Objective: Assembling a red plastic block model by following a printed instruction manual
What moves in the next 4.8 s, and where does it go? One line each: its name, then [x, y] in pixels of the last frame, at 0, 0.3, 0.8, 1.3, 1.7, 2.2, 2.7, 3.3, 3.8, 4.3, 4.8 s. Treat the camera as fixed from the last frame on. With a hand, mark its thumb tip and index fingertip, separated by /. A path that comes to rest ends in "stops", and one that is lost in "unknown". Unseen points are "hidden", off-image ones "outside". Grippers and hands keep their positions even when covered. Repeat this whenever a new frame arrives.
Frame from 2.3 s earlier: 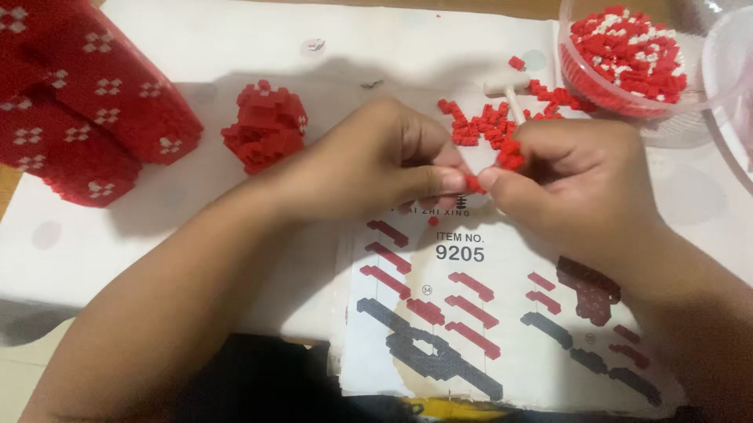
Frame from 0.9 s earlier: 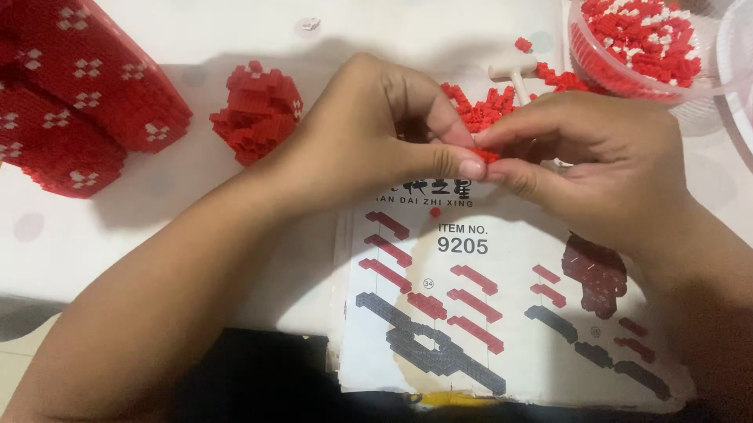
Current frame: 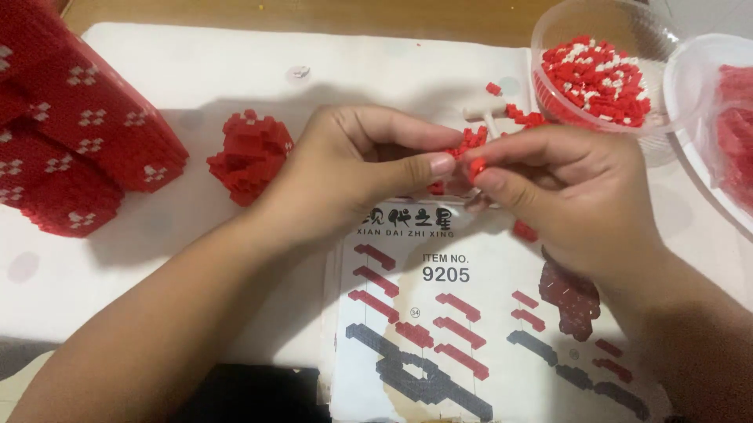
long red block strip: [476, 168] [476, 170] [473, 164] [472, 167] [475, 165] [474, 164] [476, 163] [478, 168] [484, 165] [483, 179] [486, 191]
left hand: [446, 169]/[457, 141] [447, 168]/[460, 138] [456, 176]/[463, 150] [455, 180]/[463, 151] [460, 181]/[466, 152] [458, 176]/[463, 133] [461, 178]/[461, 139] [462, 181]/[458, 154] [463, 180]/[465, 165] [472, 201]/[468, 151] [475, 214]/[466, 142]
right hand: [478, 183]/[475, 155] [477, 178]/[473, 150] [475, 179]/[478, 150] [475, 181]/[479, 150] [477, 178]/[479, 152] [480, 174]/[485, 157] [477, 175]/[485, 159] [476, 182]/[488, 167] [480, 178]/[492, 160] [483, 192]/[502, 166] [481, 199]/[505, 178]

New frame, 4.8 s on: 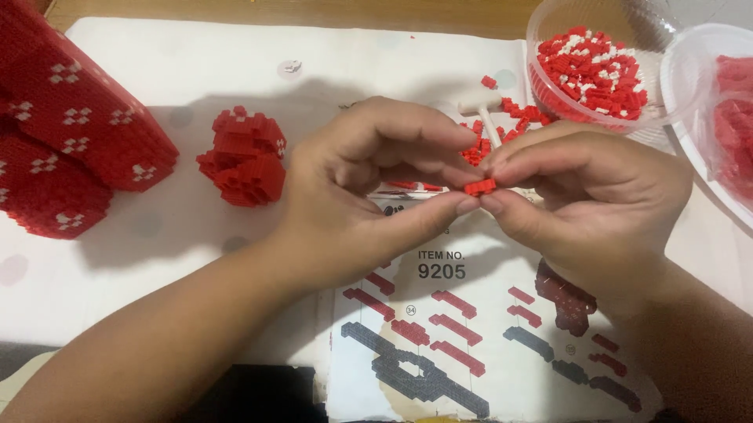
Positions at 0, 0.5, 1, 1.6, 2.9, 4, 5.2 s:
long red block strip: [480, 187] [480, 182] [452, 156] [461, 164] [455, 169] [494, 125] [456, 180]
left hand: [468, 211]/[459, 138] [471, 204]/[458, 148] [444, 152]/[420, 123] [453, 172]/[441, 133] [448, 195]/[438, 176] [396, 151]/[400, 147] [447, 196]/[452, 188]
right hand: [475, 195]/[499, 174] [478, 190]/[503, 168] [455, 187]/[464, 162] [457, 178]/[467, 162] [457, 175]/[454, 172] [497, 134]/[474, 113] [473, 180]/[455, 187]

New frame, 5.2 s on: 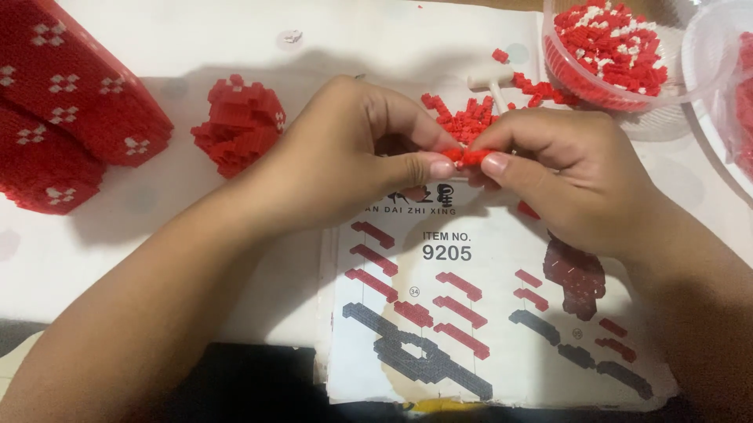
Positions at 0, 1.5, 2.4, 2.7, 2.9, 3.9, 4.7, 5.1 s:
long red block strip: [467, 156] [461, 167] [472, 158] [472, 166] [468, 139] [437, 84] [421, 224] [421, 224]
left hand: [457, 173]/[463, 164] [455, 181]/[453, 184] [478, 163]/[476, 148] [474, 169]/[470, 153] [472, 148]/[461, 132] [444, 91]/[436, 79] [450, 201]/[452, 173] [452, 140]/[453, 152]
right hand: [486, 157]/[465, 165] [473, 170]/[467, 176] [491, 182]/[485, 160] [485, 185]/[482, 163] [475, 172]/[482, 124] [493, 119]/[488, 103] [474, 150]/[470, 128] [467, 152]/[473, 130]

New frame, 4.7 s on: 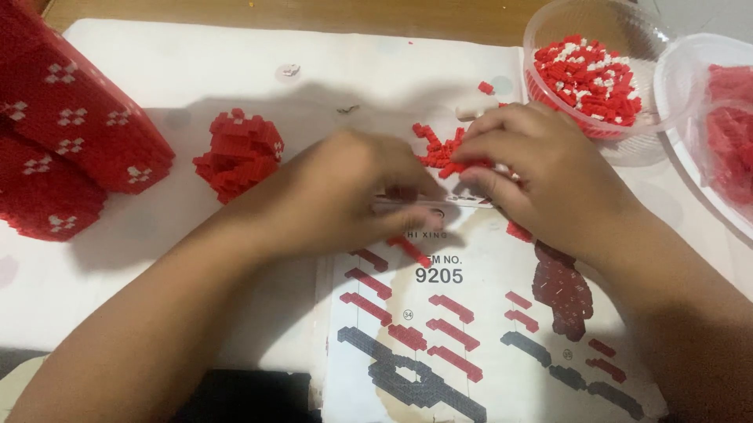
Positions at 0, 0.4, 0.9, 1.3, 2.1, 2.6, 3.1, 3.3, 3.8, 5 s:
small red block cluster: hidden [452, 167] [464, 169] [468, 163] [493, 139] [457, 160] [455, 184] [454, 187] [445, 175] hidden
small red brick: hidden hidden hidden hidden [447, 187] [435, 215] stops
left hand: [437, 227]/[439, 199] [438, 170]/[439, 181] [443, 177]/[449, 174] [445, 169]/[437, 184] [443, 187]/[426, 201] [445, 187]/[428, 185] [441, 183]/[408, 205] [444, 188]/[420, 205] [438, 183]/[441, 199] [412, 265]/[442, 230]
right hand: [461, 176]/[456, 156] [452, 180]/[457, 160] [466, 173]/[463, 170] [464, 177]/[467, 171] [482, 155]/[485, 146] [470, 164]/[451, 150] [469, 183]/[461, 201] [470, 188]/[460, 202] [484, 140]/[480, 159] [475, 137]/[499, 130]

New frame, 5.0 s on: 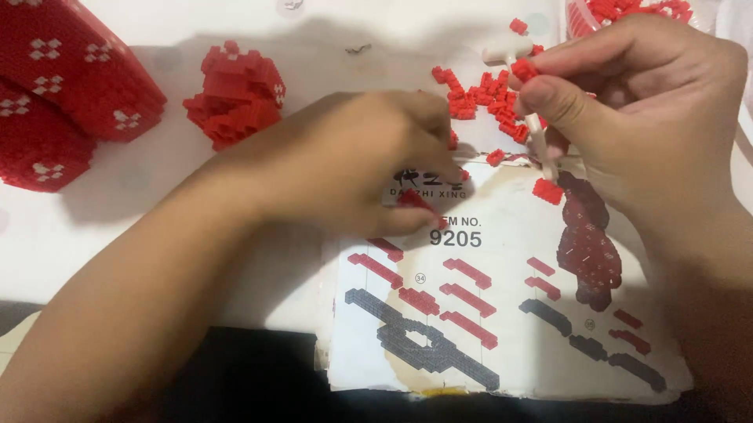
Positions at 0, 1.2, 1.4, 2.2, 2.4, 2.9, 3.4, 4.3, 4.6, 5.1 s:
long red block strip: [421, 208] [405, 173] [405, 175] [430, 162] stops
short red brick: [525, 72] [474, 143] [467, 151] [469, 151] [468, 152] [470, 151] [470, 150] [463, 148] [463, 150] [459, 154]
left hand: [427, 225]/[462, 187] [439, 154]/[452, 165] [438, 156]/[454, 167] [438, 138]/[449, 162] [447, 151]/[451, 174] [444, 155]/[457, 169] [440, 157]/[456, 167] [444, 151]/[453, 174] [441, 155]/[449, 174] [441, 157]/[443, 180]
right hand: [508, 78]/[537, 69] [480, 143]/[476, 120] [476, 155]/[469, 131] [478, 151]/[470, 129] [480, 152]/[472, 129] [480, 153]/[473, 132] [479, 148]/[474, 131] [473, 150]/[471, 132] [468, 153]/[469, 136] [465, 157]/[463, 142]

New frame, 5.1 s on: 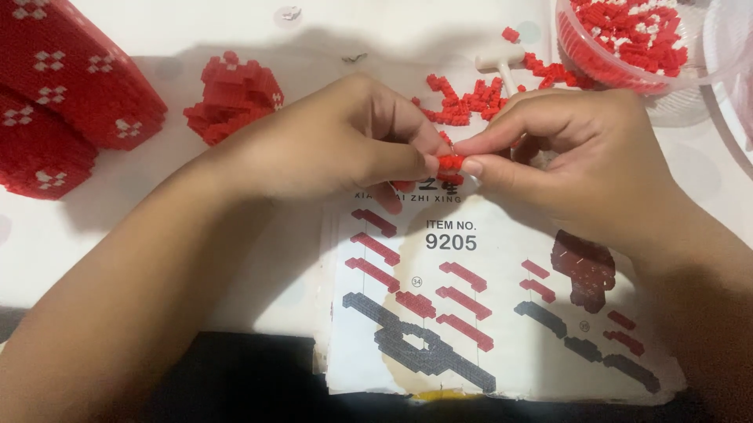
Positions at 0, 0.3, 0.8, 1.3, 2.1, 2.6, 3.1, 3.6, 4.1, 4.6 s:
long red block strip: [429, 173] [430, 174] [431, 176] [432, 177] [462, 103] [494, 150] [500, 154] [499, 158] [499, 157] [461, 133]
left hand: [438, 166]/[439, 188] [441, 166]/[448, 188] [442, 169]/[442, 190] [444, 171]/[444, 196] [460, 113]/[455, 92] [485, 155]/[477, 125] [491, 162]/[471, 131] [494, 166]/[472, 137] [494, 164]/[471, 139] [490, 148]/[483, 134]
right hand: [461, 166]/[459, 151] [461, 166]/[461, 152] [459, 174]/[458, 153] [456, 178]/[458, 157] [501, 97]/[515, 85] [499, 156]/[535, 114] [504, 168]/[533, 128] [509, 183]/[517, 145] [507, 162]/[529, 137] [467, 172]/[494, 83]

